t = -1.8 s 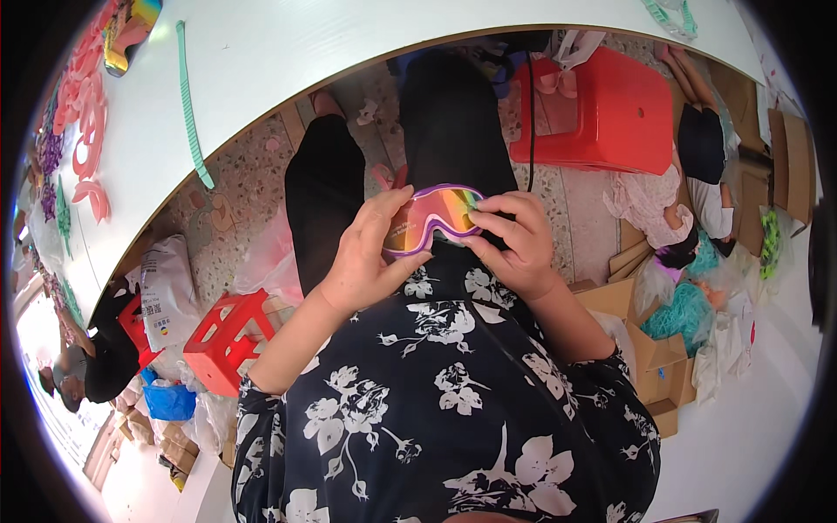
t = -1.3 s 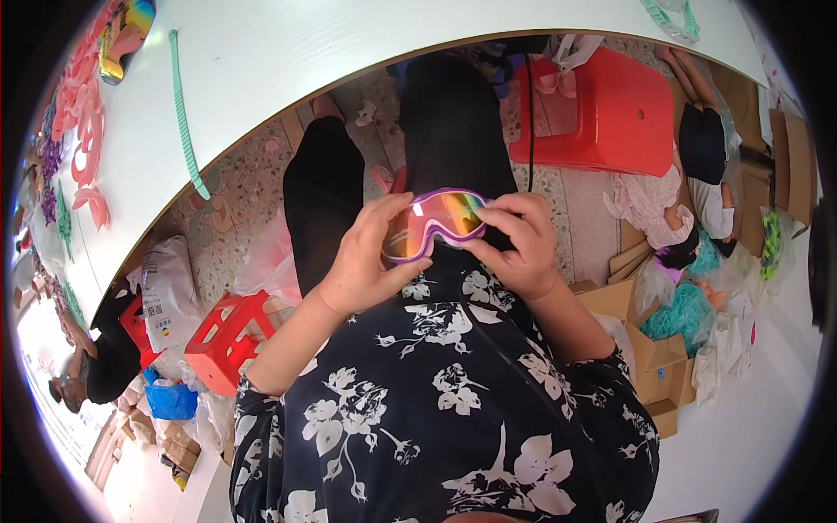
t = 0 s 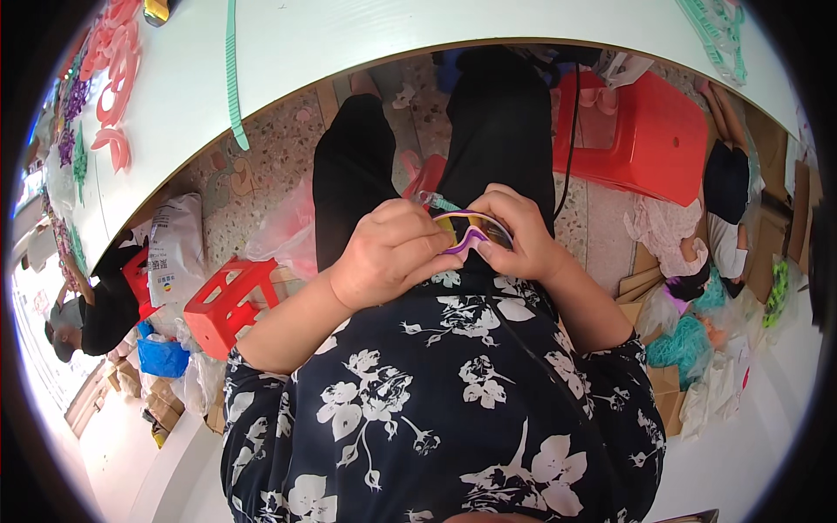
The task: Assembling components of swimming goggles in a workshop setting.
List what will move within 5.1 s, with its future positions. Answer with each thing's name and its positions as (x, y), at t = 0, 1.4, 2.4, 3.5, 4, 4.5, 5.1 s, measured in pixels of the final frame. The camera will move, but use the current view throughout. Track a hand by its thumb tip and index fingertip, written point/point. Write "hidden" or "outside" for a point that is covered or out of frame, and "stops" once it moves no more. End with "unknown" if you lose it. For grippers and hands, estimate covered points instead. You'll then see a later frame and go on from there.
assembled purple and pink goggles: (471, 231) (459, 235) (477, 232) (522, 225) hidden hidden hidden
left hand: (454, 267)/(450, 241) (449, 265)/(449, 202) (470, 236)/(473, 196) (483, 217)/(525, 131) (444, 185)/(434, 125) (452, 190)/(441, 144) (449, 187)/(441, 150)
right hand: (482, 249)/(474, 218) (484, 263)/(484, 202) (479, 238)/(493, 202) (538, 149)/(528, 132) unknown

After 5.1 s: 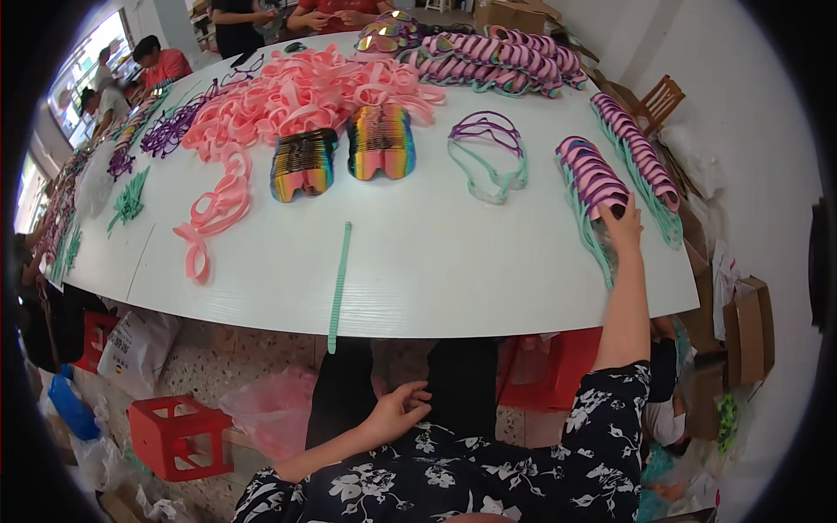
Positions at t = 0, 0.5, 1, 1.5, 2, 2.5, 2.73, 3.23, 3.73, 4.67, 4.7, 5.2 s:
assembled purple and pink goggles: (609, 207) (611, 239) stops
rainbow mirrored lens: (382, 161) (382, 161) (386, 157) (415, 165) (399, 377) (425, 369) (394, 393) (352, 400) (340, 377) (311, 370) stops
pink goggle gasket: (194, 254) (194, 254) (194, 254) (179, 250) (330, 372) (352, 387) (312, 386) (258, 373) (258, 368) (285, 377) (284, 376) (298, 382)
left hand: (427, 408)/(424, 385) (414, 415)/(404, 414) (251, 312)/(247, 307) (178, 265)/(182, 262) (291, 384)/(298, 379) (315, 392)/(324, 388) (268, 387)/(275, 363) (216, 367)/(216, 341) (228, 358)/(236, 345) (267, 357)/(275, 355) (269, 358)/(276, 355) (280, 377)/(286, 360)
right hand: (601, 206)/(630, 192) (424, 183)/(421, 167) (402, 167)/(399, 145) (420, 177)/(429, 158) (405, 387)/(371, 354) (433, 374)/(409, 345) (403, 396)/(381, 366) (360, 406)/(338, 374) (346, 398)/(341, 370) (328, 380)/(320, 358) (329, 380)/(322, 358) (338, 384)/(331, 362)

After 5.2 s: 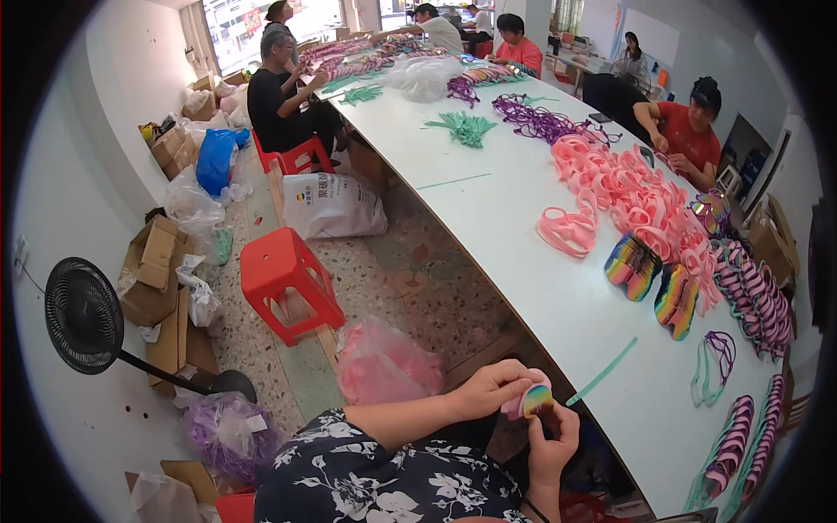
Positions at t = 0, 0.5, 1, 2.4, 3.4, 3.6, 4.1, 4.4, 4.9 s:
rainbow mirrored lens: (538, 401) (542, 409) (534, 409) (524, 418) (518, 426) (517, 427) (517, 425) (523, 420) (528, 423)
pink goggle gasket: (523, 396) (528, 405) (517, 407) (512, 416) (507, 426) (507, 427) (506, 421) (514, 427) (523, 431)
left hand: (526, 384)/(538, 378) (527, 400)/(540, 387) (517, 416)/(535, 388) (513, 443)/(535, 404) (505, 450)/(527, 421) (506, 451)/(527, 421) (506, 446)/(529, 416) (515, 435)/(537, 405) (518, 435)/(538, 401)
right hand: (533, 420)/(551, 406) (534, 427)/(552, 413) (523, 428)/(540, 415) (518, 441)/(531, 428) (513, 447)/(528, 433) (514, 447)/(528, 434) (523, 445)/(537, 431) (541, 436)/(547, 411) (551, 432)/(547, 420)

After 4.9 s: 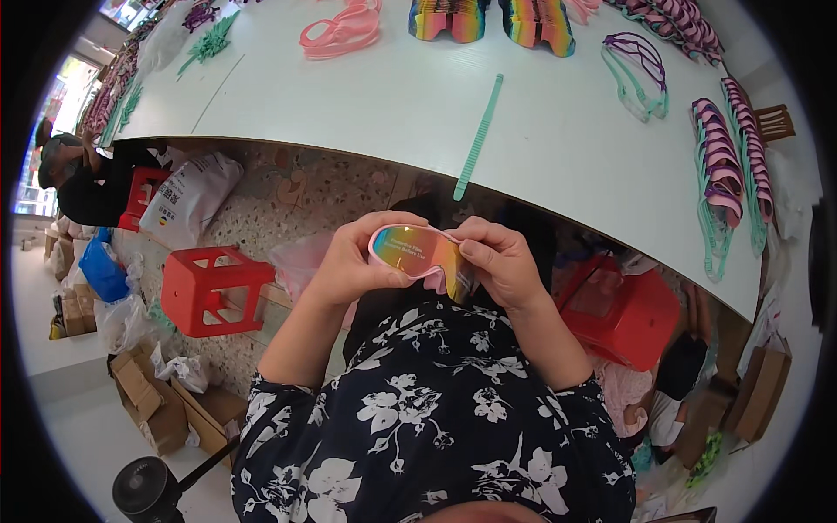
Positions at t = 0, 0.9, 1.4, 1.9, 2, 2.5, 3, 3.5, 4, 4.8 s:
rainbow mirrored lens: (421, 255) (423, 242) (418, 249) (448, 260) (450, 262) (475, 272) (463, 271) (455, 260) (460, 254) (461, 254)
pink goggle gasket: (424, 268) (417, 258) (425, 262) (454, 271) (456, 271) (471, 285) (464, 281) (459, 273) (463, 267) (463, 266)
left hand: (410, 282)/(416, 222) (428, 265)/(425, 224) (422, 271)/(424, 229) (459, 276)/(447, 247) (460, 278)/(451, 250) (459, 280)/(459, 254) (442, 275)/(441, 247) (430, 259)/(427, 235) (435, 259)/(430, 238) (439, 260)/(432, 237)
right hand: (461, 245)/(447, 235) (442, 272)/(444, 234) (441, 279)/(446, 245) (463, 289)/(464, 252) (464, 289)/(466, 252) (493, 262)/(472, 249) (506, 258)/(478, 255) (509, 264)/(481, 253) (500, 252)/(485, 250) (491, 250)/(482, 248)

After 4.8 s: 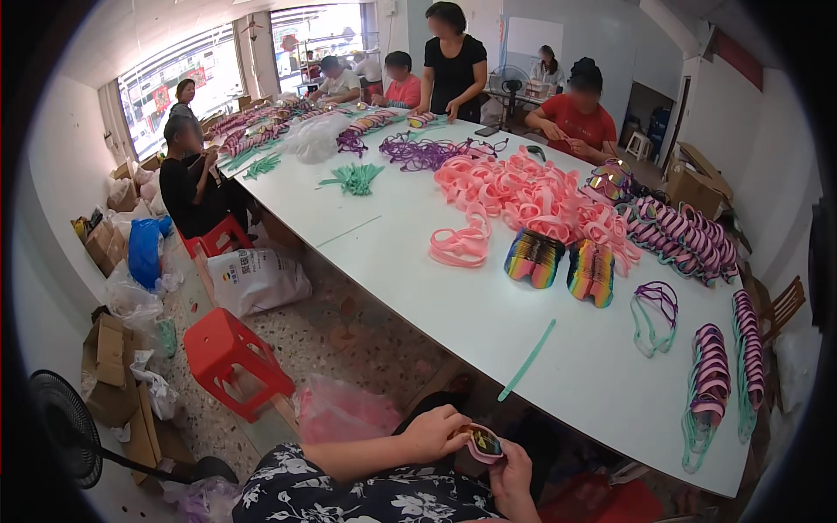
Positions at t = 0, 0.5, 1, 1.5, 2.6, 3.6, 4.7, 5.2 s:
rainbow mirrored lens: (483, 441) (485, 445) (492, 441) (496, 436) (509, 438) (513, 450) stops
pink goggle gasket: (481, 450) (484, 454) (492, 450) (497, 446) hidden (511, 457) stops
left hand: (467, 439)/(466, 423) (466, 443)/(465, 428) (474, 440)/(472, 426) (478, 442)/(475, 426) (504, 443)/(493, 434) (500, 466)/(496, 436) (498, 464)/(497, 439) (494, 451)/(494, 435)
right hand: (506, 443)/(499, 441) (508, 445)/(500, 442) (520, 444)/(507, 439) (524, 449)/(511, 438) (519, 456)/(511, 442) (507, 460)/(513, 447) (501, 458)/(501, 448) (518, 466)/(526, 462)

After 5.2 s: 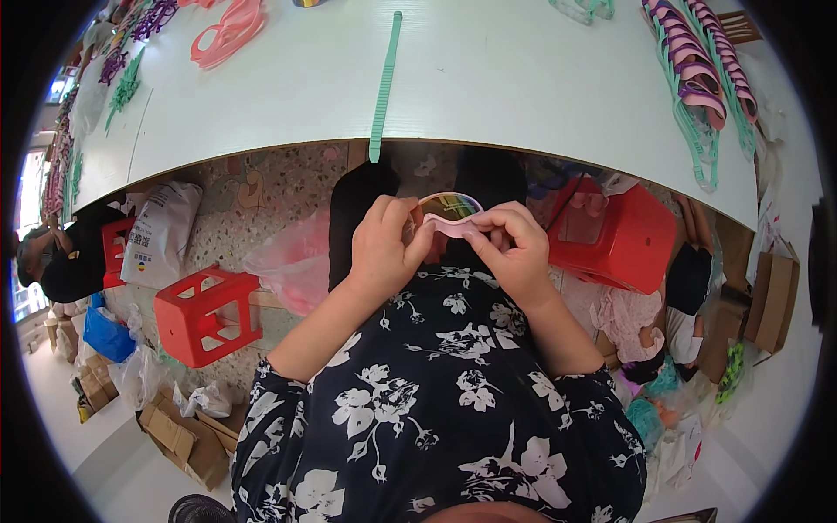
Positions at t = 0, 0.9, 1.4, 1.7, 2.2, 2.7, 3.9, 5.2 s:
rainbow mirrored lens: (446, 209) (444, 217) (458, 237) (454, 239) (449, 251) (444, 218) (430, 217) (479, 237)
pink goggle gasket: (449, 222) (448, 231) (456, 247) (450, 246) (444, 253) (429, 221) (417, 223) (459, 240)
purple frame with green strap: (582, 9) (582, 9) (582, 9) (582, 9) (582, 9) (582, 9) (582, 9) (479, 250)
left hand: (428, 225)/(415, 204) (431, 234)/(415, 210) (441, 251)/(431, 220) (441, 251)/(434, 220) (435, 231)/(430, 221) (416, 239)/(425, 217) (443, 236)/(447, 223) (487, 264)/(495, 246)
right hand: (471, 232)/(479, 223) (517, 203)/(520, 208) (461, 261)/(463, 214) (448, 250)/(461, 220) (438, 266)/(446, 223) (447, 245)/(463, 211) outside (508, 252)/(508, 228)

